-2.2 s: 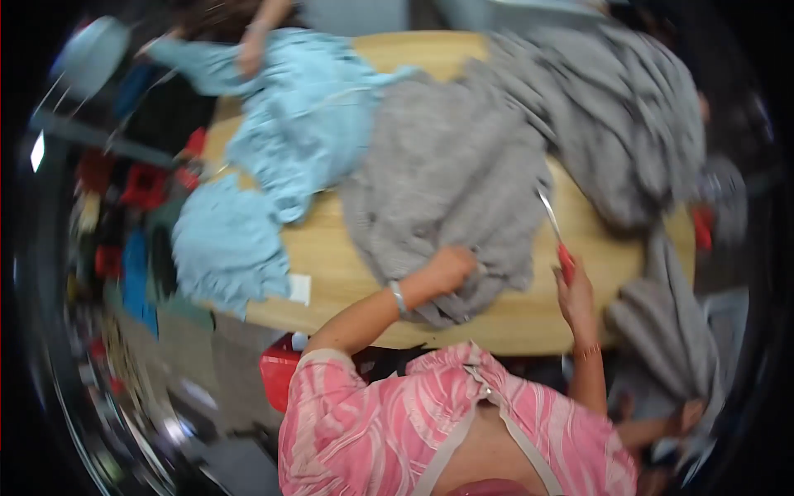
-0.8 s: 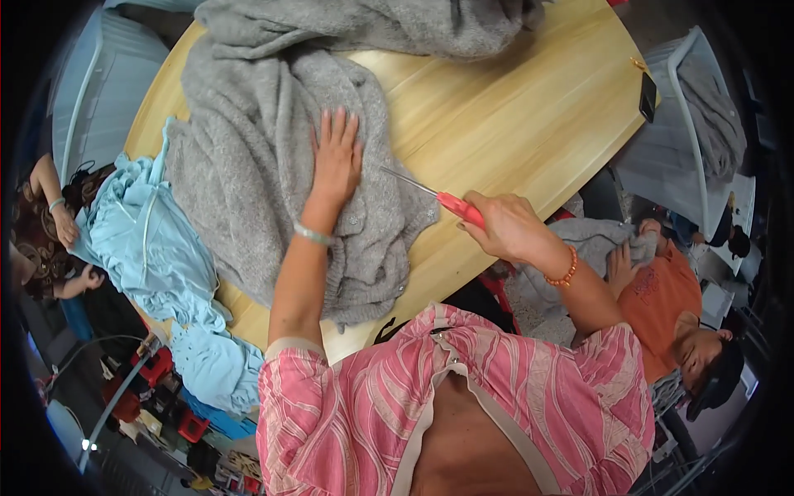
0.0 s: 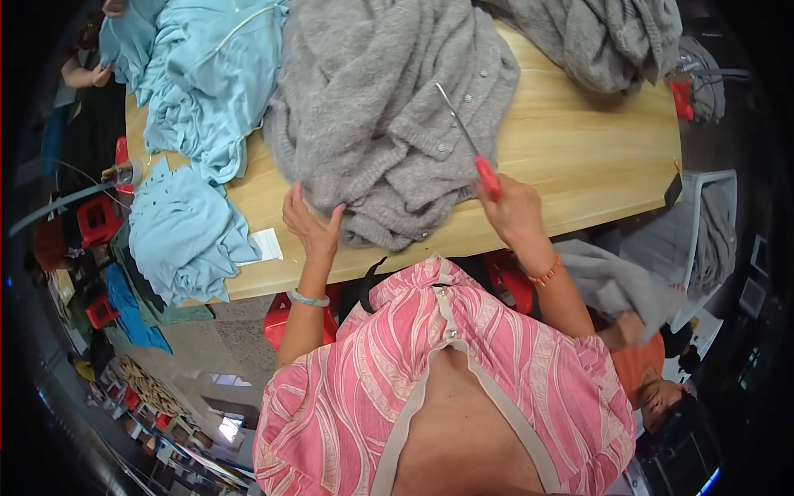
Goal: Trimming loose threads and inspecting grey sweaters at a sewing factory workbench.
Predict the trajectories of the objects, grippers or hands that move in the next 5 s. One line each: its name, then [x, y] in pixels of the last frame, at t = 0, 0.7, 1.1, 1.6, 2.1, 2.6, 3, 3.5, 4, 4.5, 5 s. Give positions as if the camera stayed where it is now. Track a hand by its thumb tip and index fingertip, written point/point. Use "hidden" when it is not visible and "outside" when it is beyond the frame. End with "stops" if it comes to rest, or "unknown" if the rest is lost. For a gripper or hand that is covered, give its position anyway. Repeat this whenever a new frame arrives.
red air blow gun with metal nozzle: [485, 174] [591, 58] [595, 92] [558, 139] [554, 200] [546, 213] [526, 207] [534, 220] [528, 226] [541, 212] [517, 209]
grey buttoned knit sweater: [385, 112] [444, 58] [459, 50] [441, 81] [418, 81] [418, 81] [418, 81] [418, 81] [423, 70] [449, 34] [443, 17]
left hand: [325, 201]/[312, 189] [389, 116]/[374, 75] outside [524, 46]/[543, 34] [490, 191]/[506, 173] [469, 170]/[488, 152] [467, 170]/[482, 157] [468, 171]/[484, 159] [487, 154]/[503, 139] [502, 59]/[510, 50] [422, 16]/[420, 19]
right hand: [472, 191]/[483, 184] [567, 75]/[563, 82] [581, 116]/[570, 107] [542, 147]/[541, 154] [556, 214]/[564, 212] [552, 223]/[557, 213] [526, 220]/[535, 221] [529, 231]/[541, 229] [529, 242]/[539, 242] [540, 225]/[547, 228] [520, 223]/[529, 223]

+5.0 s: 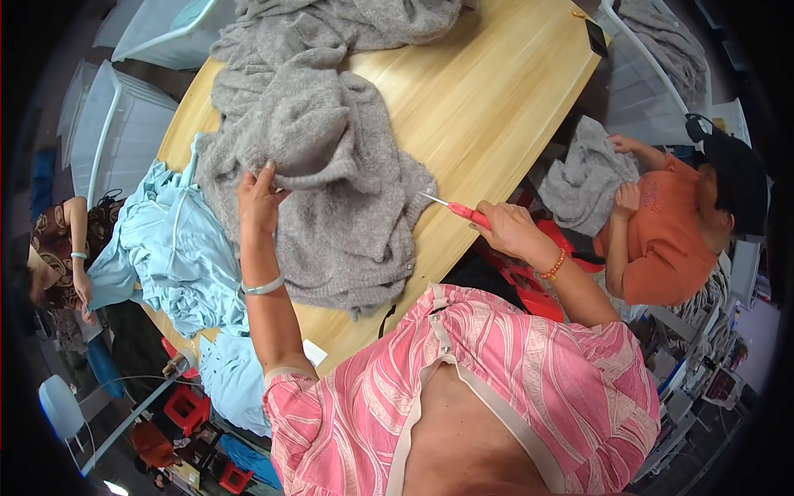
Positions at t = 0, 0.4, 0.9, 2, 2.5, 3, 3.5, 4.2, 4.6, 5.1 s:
red air blow gun with metal nozzle: [465, 213] [524, 149] [589, 74] [479, 199] [480, 204] [471, 195] [485, 192] [483, 223] [472, 254] [485, 254]
grey buttoned knit sweater: [292, 124] [383, 29] [567, 35] [489, 66] stops
grey buttoned knit sweater: [347, 236] [347, 236] [347, 236] [324, 226] [327, 213] [317, 208] [321, 203] [325, 210] stops
left hand: [266, 156]/[270, 153] [439, 99]/outside unknown
right hand: [476, 223]/[485, 216] [415, 152]/[415, 138] [579, 74]/[577, 64] [487, 211]/[494, 201] [485, 217]/[491, 206] [478, 200]/[482, 190] [489, 198]/[493, 189] [490, 231]/[496, 223] [482, 260]/[492, 249] [491, 266]/[505, 257]

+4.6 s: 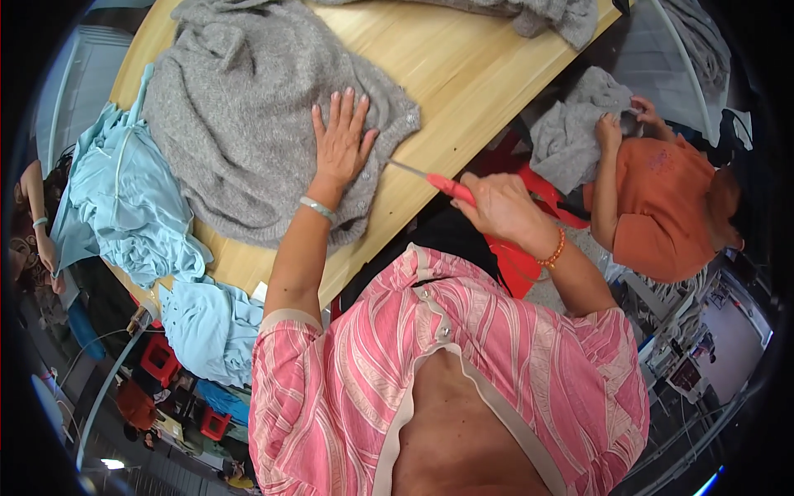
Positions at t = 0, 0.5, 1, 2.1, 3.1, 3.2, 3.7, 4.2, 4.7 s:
red air blow gun with metal nozzle: [448, 187] [465, 189] [456, 188] [338, 141] [358, 157] [350, 155] [363, 166] [441, 157] hidden
grey buttoned knit sweater: [273, 124] [273, 124] [273, 124] [280, 123] [273, 115] [270, 114] [279, 129] [259, 102] [502, 26]
left hand: [370, 127]/[362, 94] [360, 158]/[350, 128] [276, 196]/[251, 195] [319, 144]/[320, 136] [222, 134]/[226, 130] [222, 136]/[227, 134] [261, 156]/[261, 157] [247, 175]/[230, 141] [546, 288]/[641, 172]
right hand: [459, 195]/[473, 184] [471, 205]/[489, 196] [458, 202]/[465, 189] [361, 151]/[368, 137] [379, 166]/[380, 152] [371, 164]/[373, 149] [382, 177]/[388, 153] [454, 167]/[464, 156] [577, 217]/[572, 150]

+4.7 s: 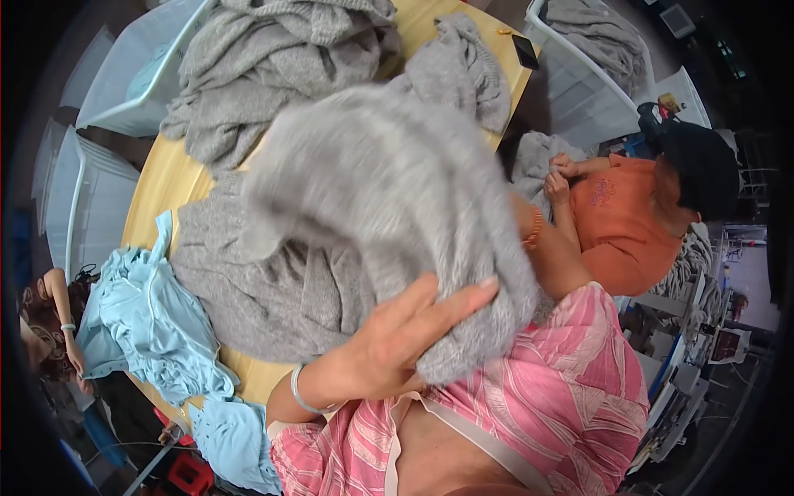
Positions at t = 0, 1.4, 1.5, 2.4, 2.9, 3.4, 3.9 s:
red air blow gun with metal nozzle: hidden [420, 237] [420, 227] [411, 264] [386, 262] [378, 264] [373, 242]
grey buttoned knit sweater: [403, 205] [459, 120] stops
left hand: [459, 365]/[489, 282] [368, 257]/[356, 234] [336, 249]/[323, 235] [325, 268]/[318, 259] [303, 270]/[300, 257] [282, 267]/[281, 262] [313, 263]/[301, 239]
right hand: [503, 306]/[484, 261] [434, 248]/[434, 231] [431, 243]/[432, 228] [424, 270]/[426, 258] [401, 270]/[405, 255] [395, 270]/[396, 256] [390, 248]/[394, 235]

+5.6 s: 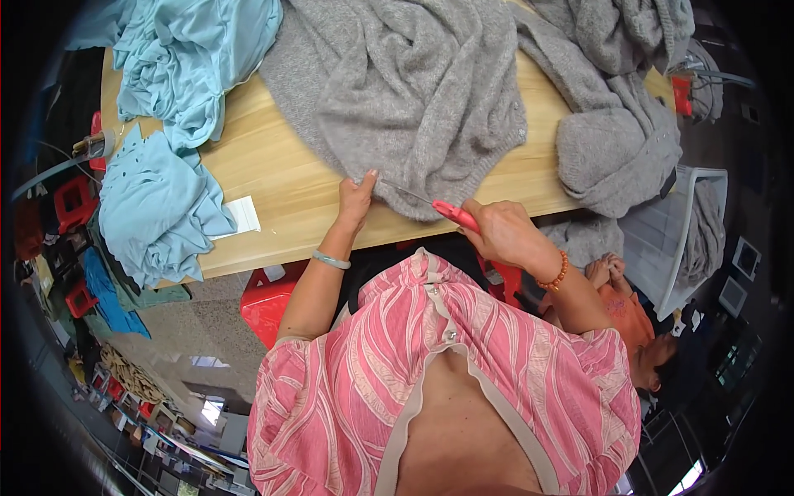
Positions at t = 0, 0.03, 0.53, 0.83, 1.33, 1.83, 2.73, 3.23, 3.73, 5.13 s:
red air blow gun with metal nozzle: [453, 215] [450, 214] [455, 199] [444, 153] [550, 119] [554, 164] [707, 96] hidden hidden [605, 111]
grey buttoned knit sweater: [403, 93] [404, 93] [404, 88] [408, 80] [397, 57] [412, 55] [597, 129] stops
pile of grey knit sweaters: [620, 30] [620, 30] [620, 30] [620, 30] [620, 30] [620, 30] outside outside outside hidden
left hand: [375, 171]/[379, 176] [374, 169]/[379, 173] [346, 153]/[338, 145] [354, 92]/[355, 87] [351, 96]/[312, 80] [484, 76]/[479, 73] outside outside outside unknown
right hand: [465, 228]/[474, 216] [463, 228]/[471, 215] [466, 212]/[473, 202] [453, 174]/[462, 164] [543, 135]/[549, 132] [554, 179]/[551, 166] [705, 95]/[699, 94] [663, 16]/[648, 12] [623, 7]/outside [593, 116]/[610, 96]

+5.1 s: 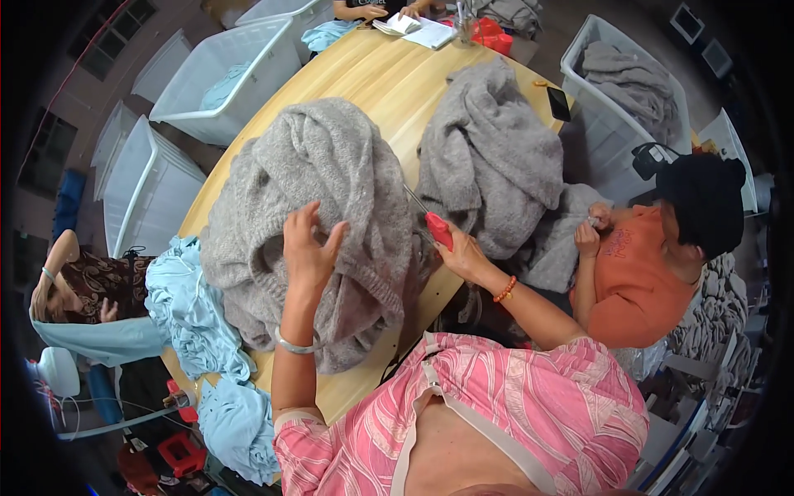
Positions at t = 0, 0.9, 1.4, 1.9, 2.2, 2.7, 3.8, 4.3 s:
red air blow gun with metal nozzle: [437, 228] [260, 224] [352, 202] [418, 78] [407, 154] [347, 162] [369, 275] [332, 248]
pile of grey knit sweaters: [316, 229] [295, 219] [310, 217] [313, 229] [298, 220] [278, 240] [272, 251] [283, 245]
left hand: [342, 226]/[315, 200] [232, 248]/[231, 234] [255, 250]/[252, 243] [240, 259]/[207, 239] [268, 196]/[247, 171] [223, 206]/[212, 200] [278, 229]/[275, 220] [261, 211]/[262, 209]
right hand: [434, 241]/[433, 216] [281, 239]/[275, 231] [355, 216]/[346, 190] [422, 89]/[423, 94] [406, 167]/[404, 167] [346, 181]/[351, 179] [375, 293]/[374, 270] [343, 261]/[349, 240]

